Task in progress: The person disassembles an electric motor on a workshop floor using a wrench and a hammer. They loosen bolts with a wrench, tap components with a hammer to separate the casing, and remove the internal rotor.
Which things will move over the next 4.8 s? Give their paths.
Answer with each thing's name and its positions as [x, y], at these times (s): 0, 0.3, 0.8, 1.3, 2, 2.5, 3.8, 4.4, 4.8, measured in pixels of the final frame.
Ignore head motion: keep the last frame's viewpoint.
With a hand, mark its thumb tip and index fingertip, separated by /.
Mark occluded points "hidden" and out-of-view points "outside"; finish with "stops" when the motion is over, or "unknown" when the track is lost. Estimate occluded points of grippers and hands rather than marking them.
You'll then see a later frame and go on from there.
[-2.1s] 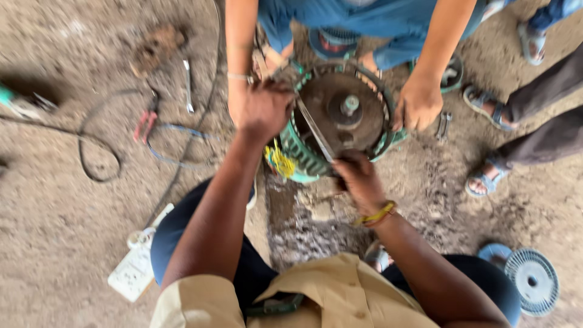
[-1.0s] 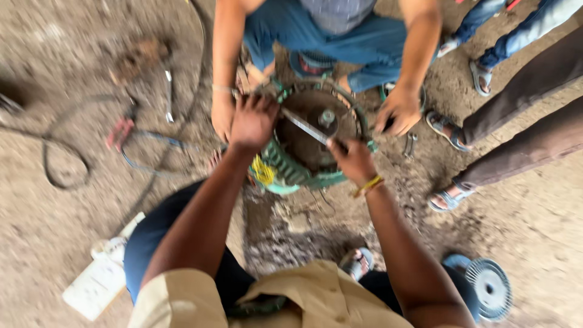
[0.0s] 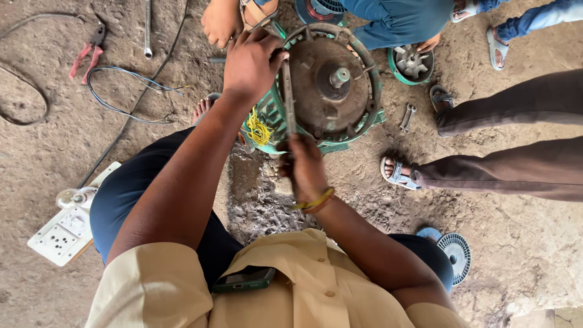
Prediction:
steel ring wrench: [290, 108] [270, 105] [262, 98] [253, 86] [319, 97] [328, 77] [375, 133] [371, 127] [371, 125]
green electric motor: [321, 89] [321, 89] [321, 89] [321, 89] [321, 89] [321, 89] [329, 104] [320, 93] [317, 91]
left hand: [284, 55]/[280, 45] [280, 56]/[275, 51] [277, 55]/[273, 48] [281, 62]/[288, 57] [289, 62]/[294, 46] [289, 56]/[292, 40] [270, 46]/[271, 28] [252, 17]/[241, 5] [249, 16]/outside
right hand: [294, 135]/[287, 138] [264, 128]/[254, 131] [246, 118]/[234, 124] [223, 98]/[215, 103] [334, 121]/[332, 133] [326, 89]/[338, 89] [374, 149]/[378, 144] [371, 142]/[375, 143] [370, 142]/[375, 141]

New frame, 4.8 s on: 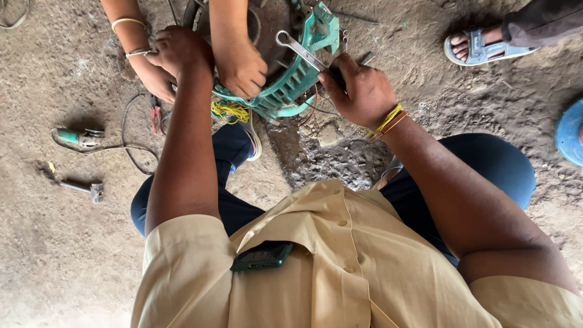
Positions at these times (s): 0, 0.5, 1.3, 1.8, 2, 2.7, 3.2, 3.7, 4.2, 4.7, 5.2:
steel ring wrench: [313, 60] [317, 60] [319, 58] [322, 56] [325, 55] [323, 54] [325, 57] [326, 55] [328, 54] [334, 46] [334, 45]
green electric motor: [269, 55] [269, 57] [275, 63] [280, 61] [280, 60] [279, 50] [276, 47] [277, 43] [278, 44] [281, 49] [279, 49]
left hand: [187, 36]/[165, 37] [182, 31]/[164, 34] [194, 28]/[179, 38] [193, 31]/[179, 39] [193, 35]/[181, 43] [190, 37]/[177, 42] [193, 25]/[177, 39] [191, 30]/[174, 38] [196, 34]/[178, 38] [195, 27]/[176, 31] [192, 25]/[174, 32]
right hand: [323, 79]/[335, 72] [324, 78]/[337, 72] [327, 76]/[337, 67] [331, 74]/[343, 68] [332, 72]/[344, 66] [333, 73]/[347, 65] [333, 74]/[344, 59] [334, 73]/[346, 60] [335, 72]/[348, 62] [342, 66]/[355, 58] [342, 65]/[354, 55]

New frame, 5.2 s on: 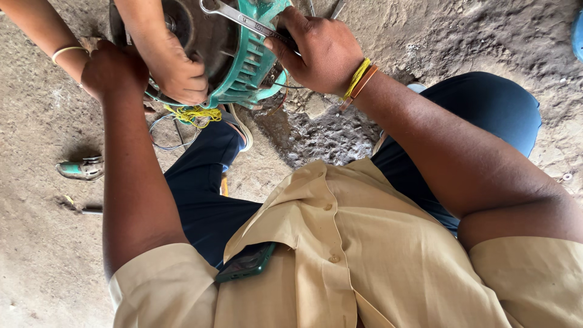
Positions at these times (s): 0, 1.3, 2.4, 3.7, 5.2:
steel ring wrench: [253, 26] [258, 29] [253, 26] [268, 32] hidden
green electric motor: [211, 44] [217, 50] [219, 49] [222, 59] [221, 64]
left hand: [126, 44]/[113, 57] [126, 45]/[110, 53] [130, 48]/[121, 62] [132, 54]/[121, 54] [245, 159]/[234, 159]

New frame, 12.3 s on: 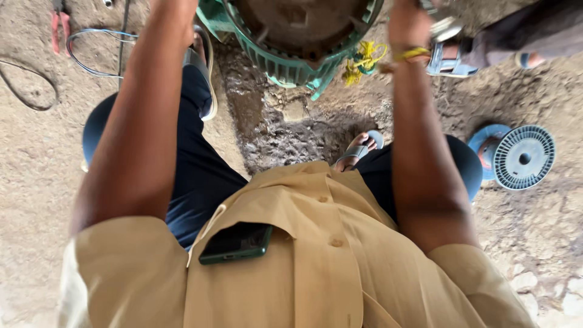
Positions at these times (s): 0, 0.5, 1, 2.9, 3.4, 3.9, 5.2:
steel ring wrench: hidden [294, 43] [277, 47] [261, 64] [257, 61] [264, 71] [316, 56]
green electric motor: hidden [321, 26] [321, 26] [321, 26] [321, 26] [321, 26] [363, 33]

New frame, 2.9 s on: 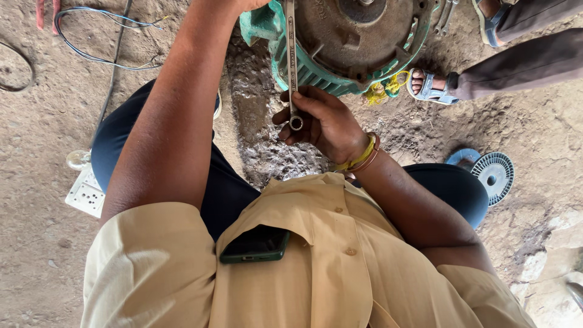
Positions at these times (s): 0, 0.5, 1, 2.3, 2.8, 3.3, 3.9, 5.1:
steel ring wrench: [292, 60] [289, 57] [296, 67] [372, 55] [387, 66] [386, 63] [379, 60] [331, 39]
green electric motor: [346, 35] [346, 35] [346, 35] [398, 44] [417, 51] [407, 61] [406, 63] [378, 31]
right hand: [299, 94]/[288, 98] [292, 94]/[282, 104] [292, 104]/[284, 102] [425, 113]/[427, 58] [441, 142]/[437, 82] [426, 153]/[426, 101] [433, 160]/[426, 102] [397, 89]/[390, 76]

